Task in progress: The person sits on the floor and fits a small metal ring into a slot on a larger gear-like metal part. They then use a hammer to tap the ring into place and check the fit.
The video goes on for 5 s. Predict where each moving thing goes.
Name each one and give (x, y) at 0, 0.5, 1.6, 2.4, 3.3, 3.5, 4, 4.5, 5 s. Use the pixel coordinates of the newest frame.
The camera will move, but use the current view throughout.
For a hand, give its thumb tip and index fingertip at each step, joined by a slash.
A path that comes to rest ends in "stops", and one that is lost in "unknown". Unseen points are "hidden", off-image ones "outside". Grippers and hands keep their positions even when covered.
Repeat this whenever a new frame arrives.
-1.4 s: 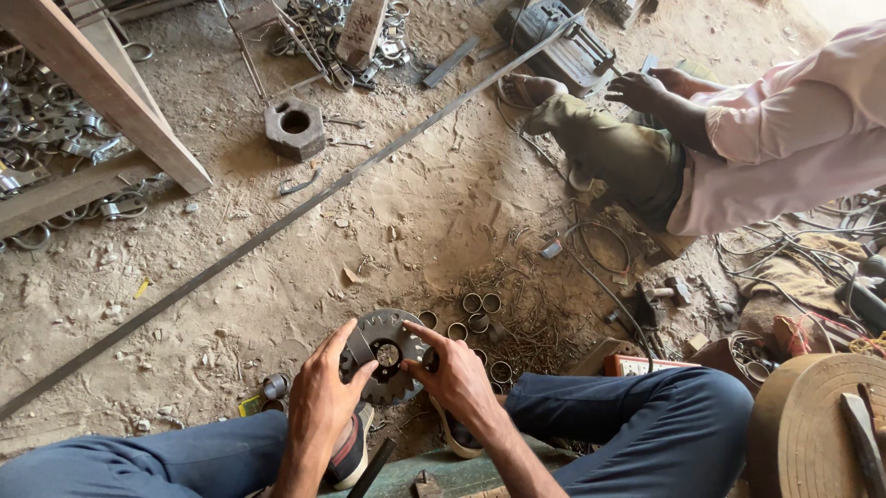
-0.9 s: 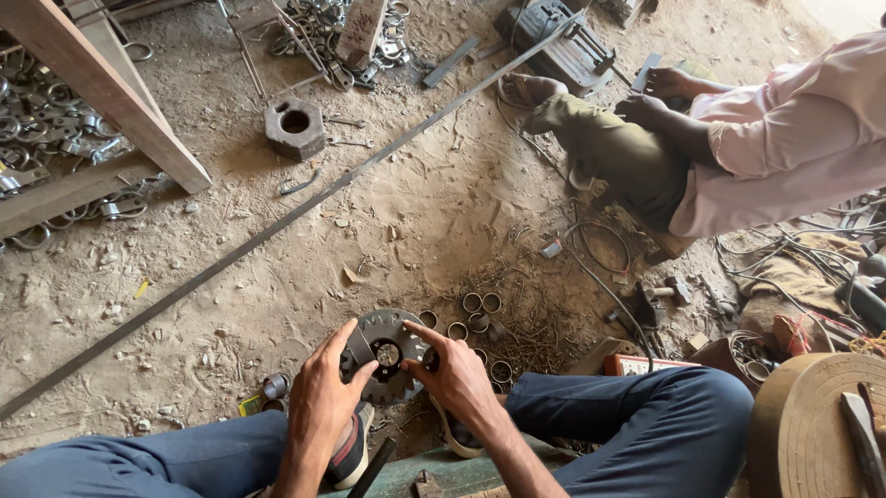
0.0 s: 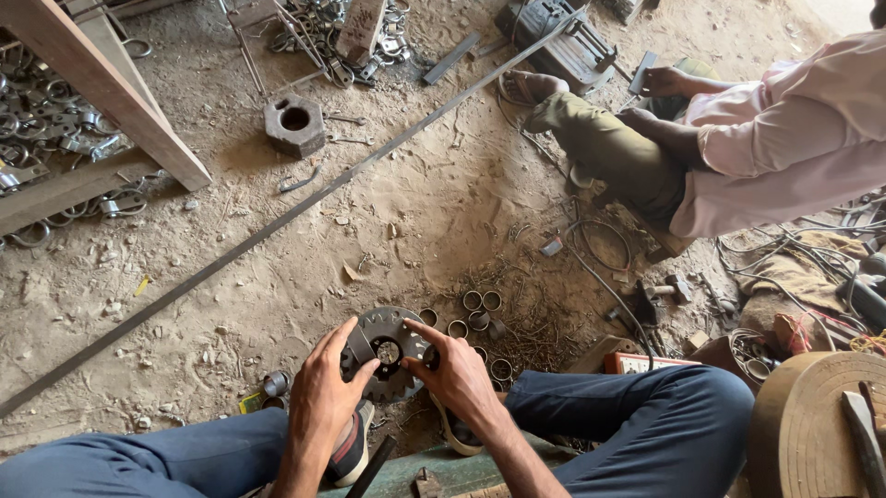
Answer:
ball-peen hammer with metal handle: (372, 466) (372, 466) (372, 466) (372, 466) outside outside outside outside outside
small metal bar tool with bolt end: (431, 357) (435, 354) (454, 307) (428, 327) stops
right hand: (402, 365)/(407, 318) (408, 347)/(414, 338) (461, 312)/(468, 291) (432, 359)/(429, 322) outside outside outside/(383, 494) outside/(365, 495) outside/(343, 485)

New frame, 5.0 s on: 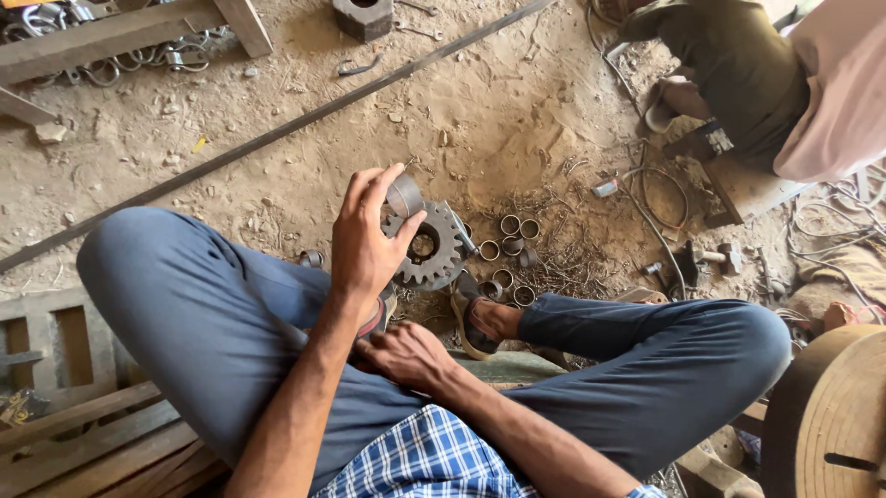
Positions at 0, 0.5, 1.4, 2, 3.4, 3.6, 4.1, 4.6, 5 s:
wide metal ring: (403, 195) (389, 202) (405, 219) (397, 225) stops
ball-peen hammer with metal handle: (360, 360) (457, 329) (469, 250) (452, 250) (451, 249) (453, 248) (443, 254) (438, 255) (439, 261)
left hand: (422, 215)/(394, 166) (407, 221)/(383, 177) (420, 238)/(398, 197) (424, 242)/(396, 204) stops
right hand: (367, 359)/(365, 342) (502, 338)/(510, 319) (495, 294)/(501, 314) (476, 290)/(489, 313) (477, 287)/(490, 310) (478, 288)/(494, 316) (471, 293)/(484, 317) (465, 295)/(482, 314) (464, 298)/(481, 320)

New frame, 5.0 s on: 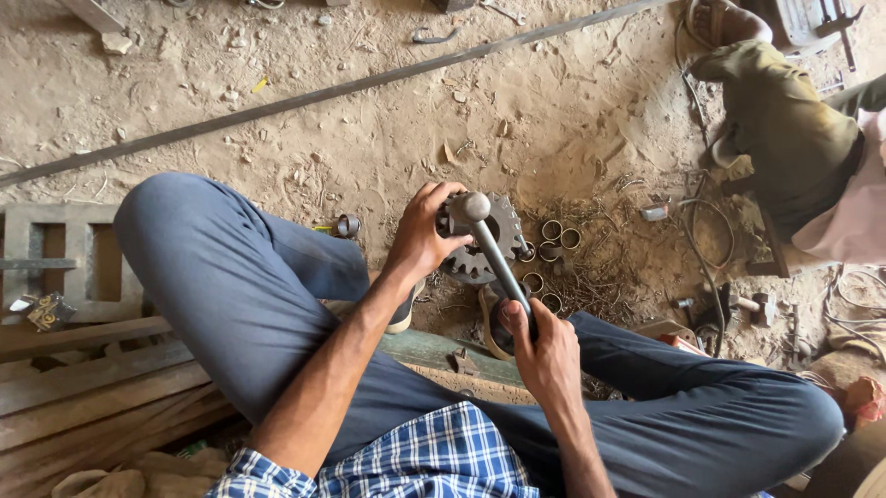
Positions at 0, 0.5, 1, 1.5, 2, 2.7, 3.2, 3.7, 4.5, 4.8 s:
wide metal ring: (454, 216) (416, 180) (441, 188) (443, 184) (440, 183) (442, 186) (447, 187) (445, 189) stops
ball-peen hammer with metal handle: (498, 263) (512, 275) (529, 289) stops
small metal bar tool with bolt end: (523, 245) (523, 245) (523, 245) (530, 250) (553, 286) (450, 355) (426, 359) (420, 354) (427, 359) (395, 347)
left hand: (472, 242)/(465, 195) (442, 197)/(408, 161) (462, 210)/(435, 167) (465, 205)/(437, 164) (463, 204)/(436, 161) (462, 207)/(436, 161) (464, 209)/(441, 164) (467, 211)/(443, 165) stops
right hand: (513, 305)/(520, 328) (524, 320)/(530, 315) (592, 264)/(567, 265) (519, 259)/(529, 245) (564, 288)/(573, 297) (468, 358)/(446, 344) (426, 369)/(410, 357) (428, 358)/(421, 341) (432, 360)/(421, 353) (416, 347)/(404, 332)

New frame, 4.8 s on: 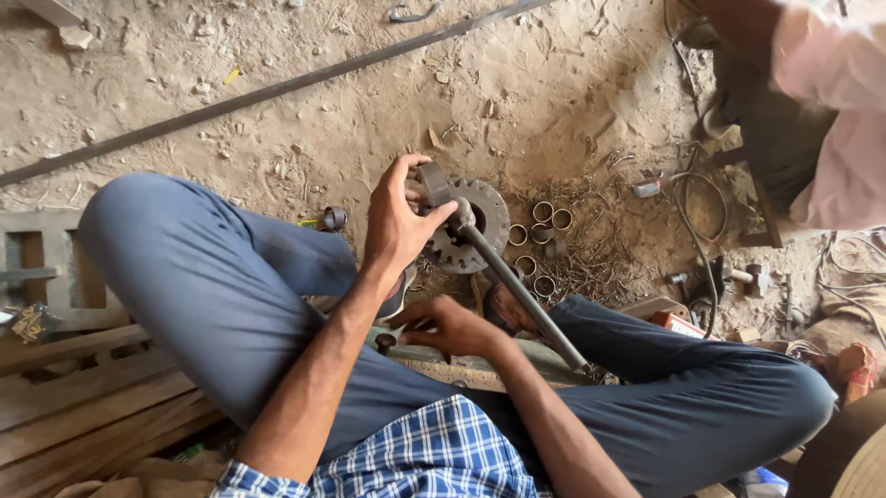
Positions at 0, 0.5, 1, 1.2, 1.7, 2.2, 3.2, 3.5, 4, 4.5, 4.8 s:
wide metal ring: (433, 184) (440, 186) (445, 192) (441, 190) (450, 203) (442, 204) (439, 204) (439, 202) (442, 200) stops
ball-peen hammer with metal handle: (514, 282) (514, 282) (496, 266) (502, 259) (507, 244) (495, 241) (480, 234) (482, 232) (482, 238) (492, 234) (487, 229)
left hand: (457, 204)/(432, 156) (467, 200)/(443, 155) (470, 213)/(443, 169) (462, 212)/(436, 166) (469, 229)/(455, 182) (464, 223)/(450, 172) (465, 224)/(441, 178) (464, 226)/(443, 177) (468, 223)/(443, 177) (470, 221)/(450, 175) (469, 224)/(442, 173)
right hand: (406, 341)/(394, 326) (537, 246)/(508, 272) (491, 274)/(496, 289) (502, 268)/(500, 288) (507, 262)/(519, 271) (500, 261)/(514, 260) (485, 253)/(505, 252) (486, 254)/(501, 261) (487, 257)/(499, 264) (498, 253)/(507, 265) (491, 251)/(504, 260)

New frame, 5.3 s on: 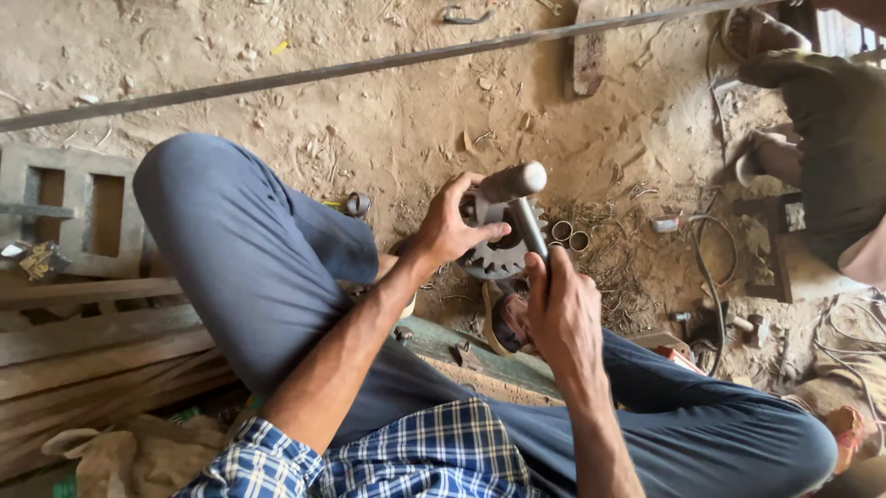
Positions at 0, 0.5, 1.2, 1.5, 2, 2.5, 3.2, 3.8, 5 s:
ball-peen hammer with metal handle: (533, 237) (549, 239) (551, 243) (538, 247) (535, 254) (559, 252) (532, 257) (551, 256) (537, 254)
left hand: (507, 229)/(488, 183) (509, 226)/(488, 177) (501, 234)/(491, 184) (504, 234)/(494, 183) (503, 247)/(496, 190) (504, 227)/(486, 175) (498, 240)/(483, 193) (502, 236)/(490, 186) (501, 232)/(488, 187)
right hand: (531, 254)/(539, 265) (543, 260)/(557, 277) (542, 262)/(558, 279) (531, 265)/(550, 281) (532, 271)/(549, 274) (556, 268)/(563, 280) (531, 272)/(544, 279) (543, 271)/(553, 281) (541, 266)/(550, 277)

